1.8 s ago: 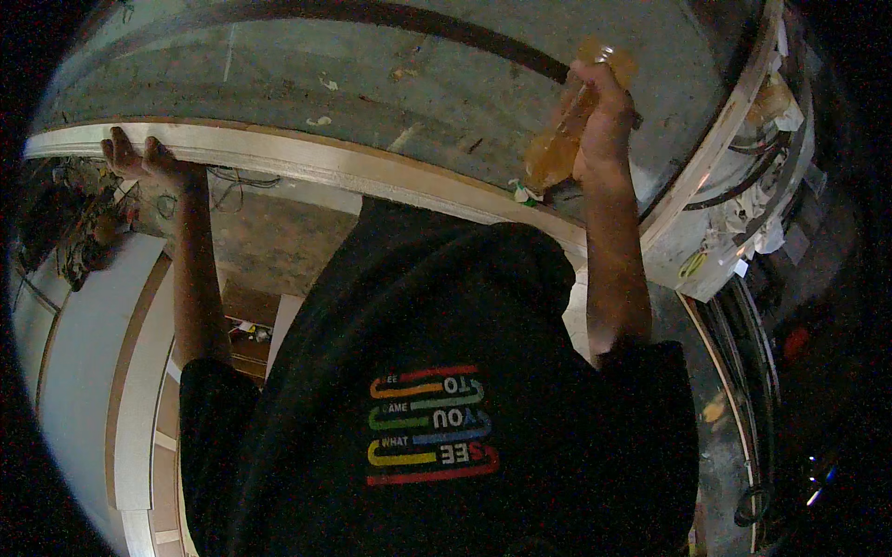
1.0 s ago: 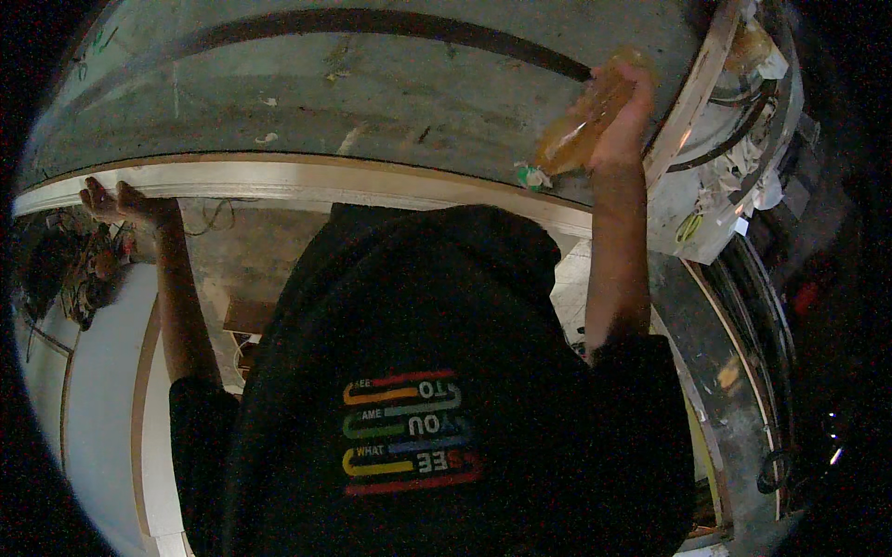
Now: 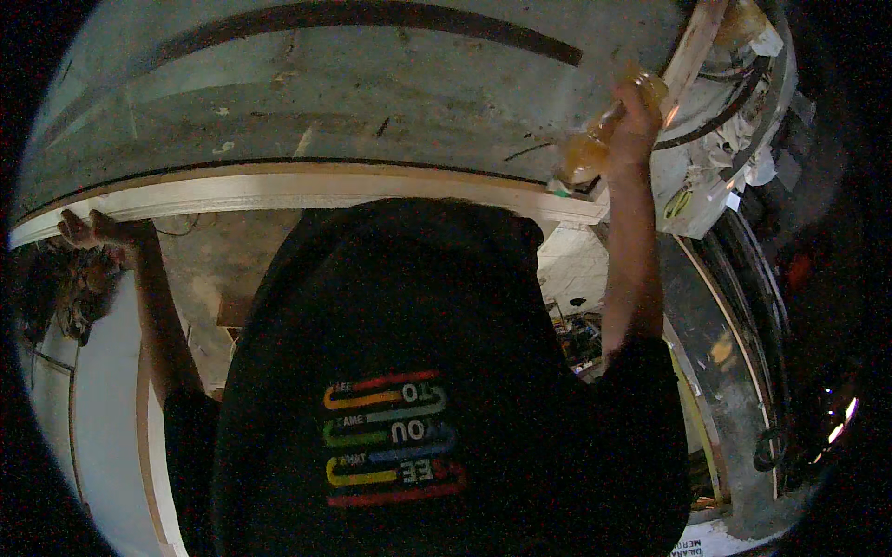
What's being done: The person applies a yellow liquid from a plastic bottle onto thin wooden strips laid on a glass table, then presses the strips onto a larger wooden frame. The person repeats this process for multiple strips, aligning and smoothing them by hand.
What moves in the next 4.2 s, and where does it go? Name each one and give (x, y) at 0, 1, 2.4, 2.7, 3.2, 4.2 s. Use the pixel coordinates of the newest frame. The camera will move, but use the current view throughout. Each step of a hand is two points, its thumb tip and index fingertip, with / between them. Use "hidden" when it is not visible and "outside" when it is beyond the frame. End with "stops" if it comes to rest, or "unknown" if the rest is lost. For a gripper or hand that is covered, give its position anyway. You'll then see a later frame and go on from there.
plastic bottle of yellow glue: (606, 135) (644, 164) (693, 201) stops
long dark brown wooden strip: (300, 15) (300, 15) (300, 15) (300, 15) (300, 15) (133, 102)
left hand: (96, 203)/(63, 220) (97, 204)/(66, 220) (102, 160)/(75, 161) (108, 153)/(79, 157) unknown
right hand: (611, 77)/(614, 73) (680, 148)/(672, 126) (614, 99)/(634, 102) (586, 93)/(618, 92) (451, 37)/outside (433, 103)/(446, 78)

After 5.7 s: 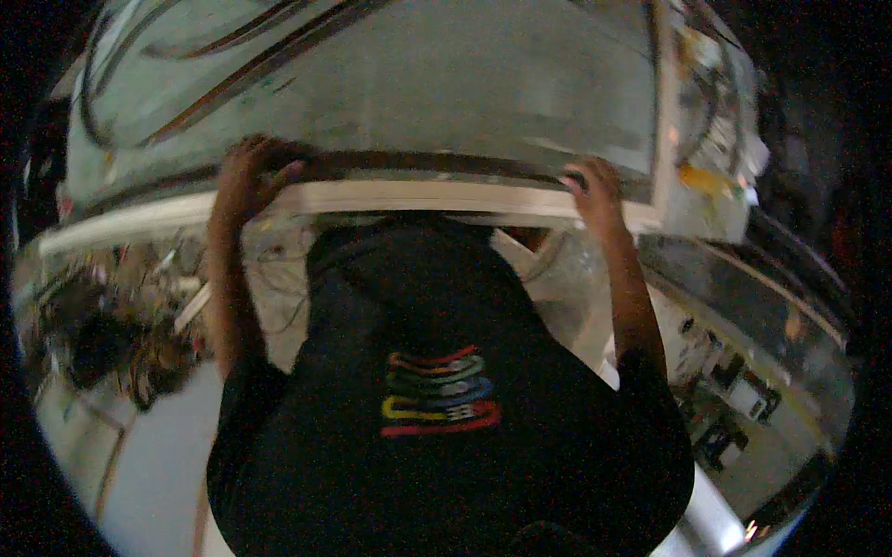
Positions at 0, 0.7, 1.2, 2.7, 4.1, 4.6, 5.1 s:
long dark brown wooden strip: (341, 160) (379, 149) (378, 134) (328, 199) (332, 219) (359, 260) (358, 258)
left hand: (296, 169)/(286, 152) (326, 161)/(312, 169) (321, 146)/(304, 169) (288, 181)/(278, 187) (282, 216)/(275, 196) (334, 217)/(304, 223) (335, 215)/(319, 211)
right hand: (564, 178)/(569, 164) (577, 182)/(584, 177) (578, 176)/(586, 177) (591, 205)/(597, 206) (607, 219)/(614, 211) (601, 228)/(615, 213) (609, 229)/(621, 217)

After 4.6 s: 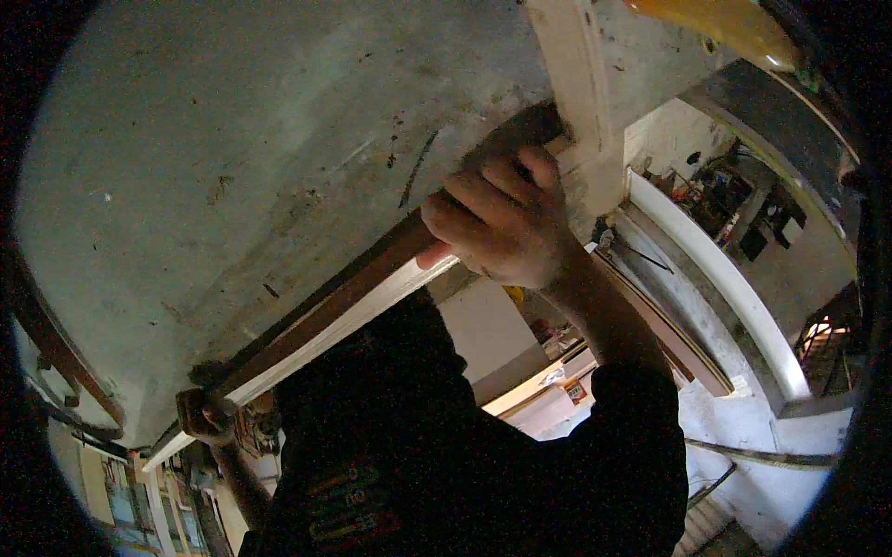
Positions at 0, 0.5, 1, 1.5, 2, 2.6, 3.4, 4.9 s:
long dark brown wooden strip: (258, 359) (256, 357) (228, 373) (225, 370) (225, 372) (224, 367) (219, 378) (191, 312)
left hand: (205, 405)/(202, 399) (206, 390)/(201, 376) (194, 371)/(200, 373) (194, 370)/(197, 373) (194, 370)/(200, 376) (192, 370)/(198, 379) (191, 369)/(198, 377) (209, 341)/(188, 328)
right hand: (424, 253)/(439, 211) (455, 225)/(472, 183) (460, 196)/(485, 151) (471, 204)/(489, 143) (476, 205)/(495, 131) (476, 204)/(499, 128) (445, 234)/(454, 162) (310, 253)/(271, 199)

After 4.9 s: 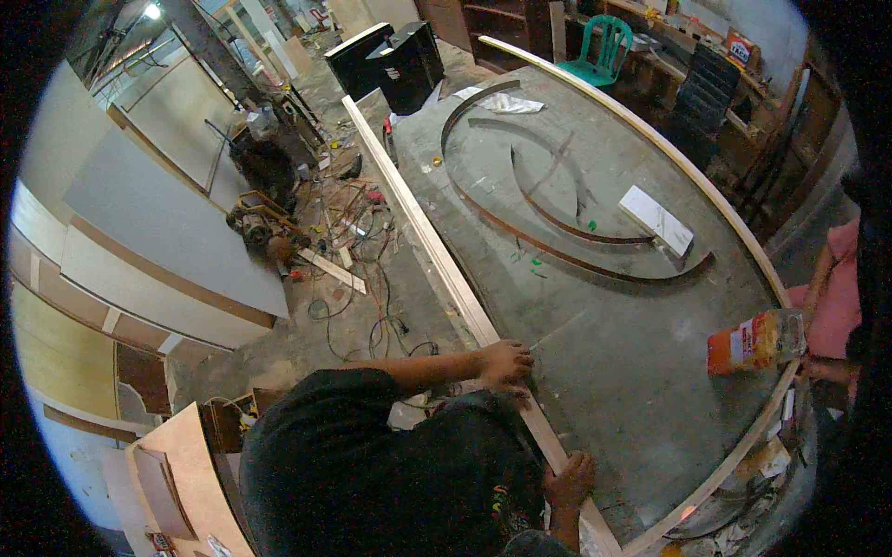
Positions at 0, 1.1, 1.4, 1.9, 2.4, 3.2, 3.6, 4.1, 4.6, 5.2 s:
long dark brown wooden strip: (530, 379) (511, 343) (513, 348) (486, 313) (474, 291) (466, 286) (453, 278) (447, 284) (445, 264) (441, 252)
left hand: (524, 395)/(526, 375) (510, 334)/(494, 323) (509, 331)/(495, 321) (483, 305)/(471, 294) (474, 272)/(467, 271) (463, 266)/(452, 268) (445, 263)/(438, 253) (430, 268)/(434, 266) (431, 262)/(437, 259) (426, 247)/(429, 248)
right hand: (544, 468)/(579, 454) (515, 405)/(546, 390) (502, 384)/(531, 370) (496, 376)/(526, 364) (469, 339)/(495, 319) (453, 328)/(486, 320) (435, 301)/(459, 288) (441, 323)/(461, 304) (424, 277)/(450, 272) (427, 270)/(443, 259)

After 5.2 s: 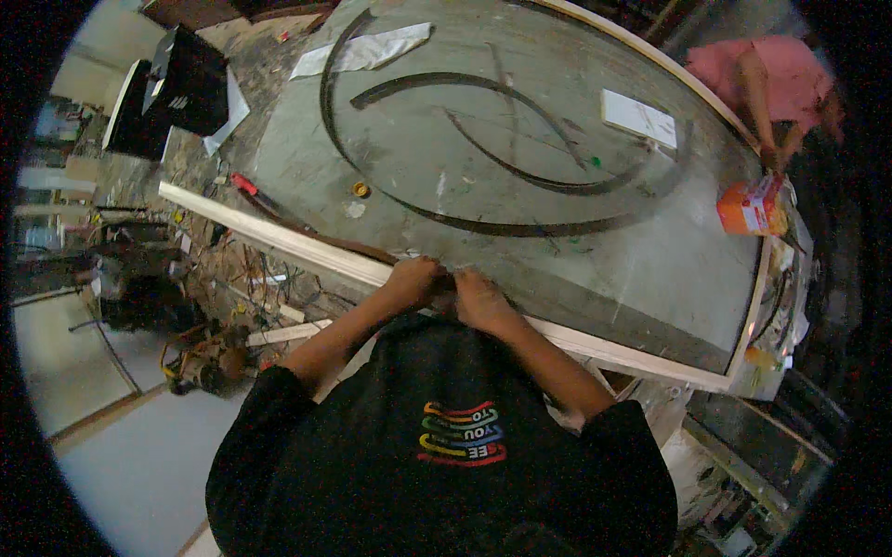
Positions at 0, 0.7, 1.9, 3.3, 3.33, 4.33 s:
long dark brown wooden strip: (453, 277) (435, 274) (412, 269) (399, 264) (398, 263) (399, 255)
left hand: (437, 288)/(437, 283) (369, 257)/(369, 244) (372, 263)/(373, 250) (349, 256)/(351, 247) (349, 256)/(352, 247) (352, 240)/(355, 223)
right hand: (456, 307)/(456, 279) (437, 297)/(440, 272) (378, 267)/(390, 262) (386, 266)/(395, 260) (385, 266)/(395, 261) (378, 262)/(391, 258)

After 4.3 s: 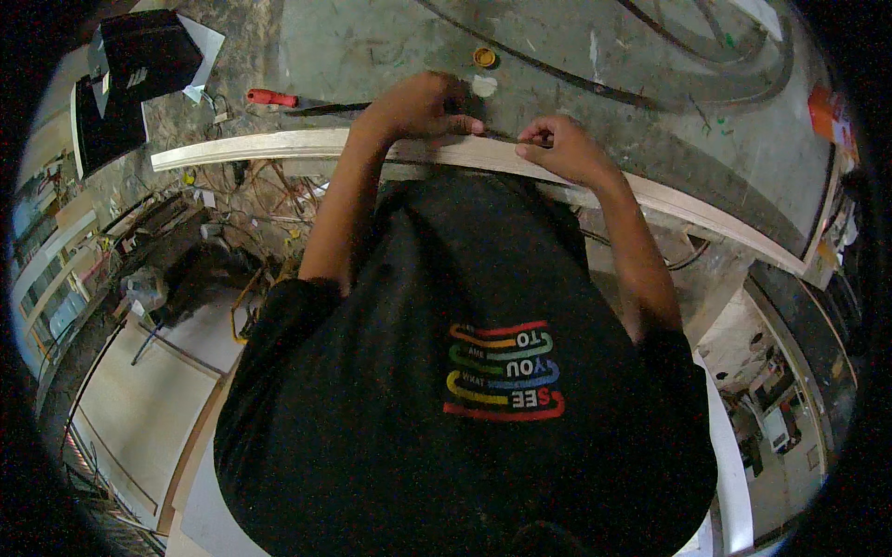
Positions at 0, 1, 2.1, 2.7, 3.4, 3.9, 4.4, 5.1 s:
left hand: (479, 132)/(464, 107) (477, 122)/(467, 98) (493, 101)/(477, 70) (470, 137)/(443, 122) (452, 151)/(454, 128) (446, 148)/(447, 125) (443, 147)/(444, 124) (486, 156)/(482, 127)
right hand: (516, 154)/(525, 144) (516, 151)/(525, 145) (517, 151)/(525, 141) (516, 153)/(529, 140) (562, 175)/(581, 137) (630, 206)/(651, 174) (616, 200)/(637, 165) (631, 186)/(658, 175)

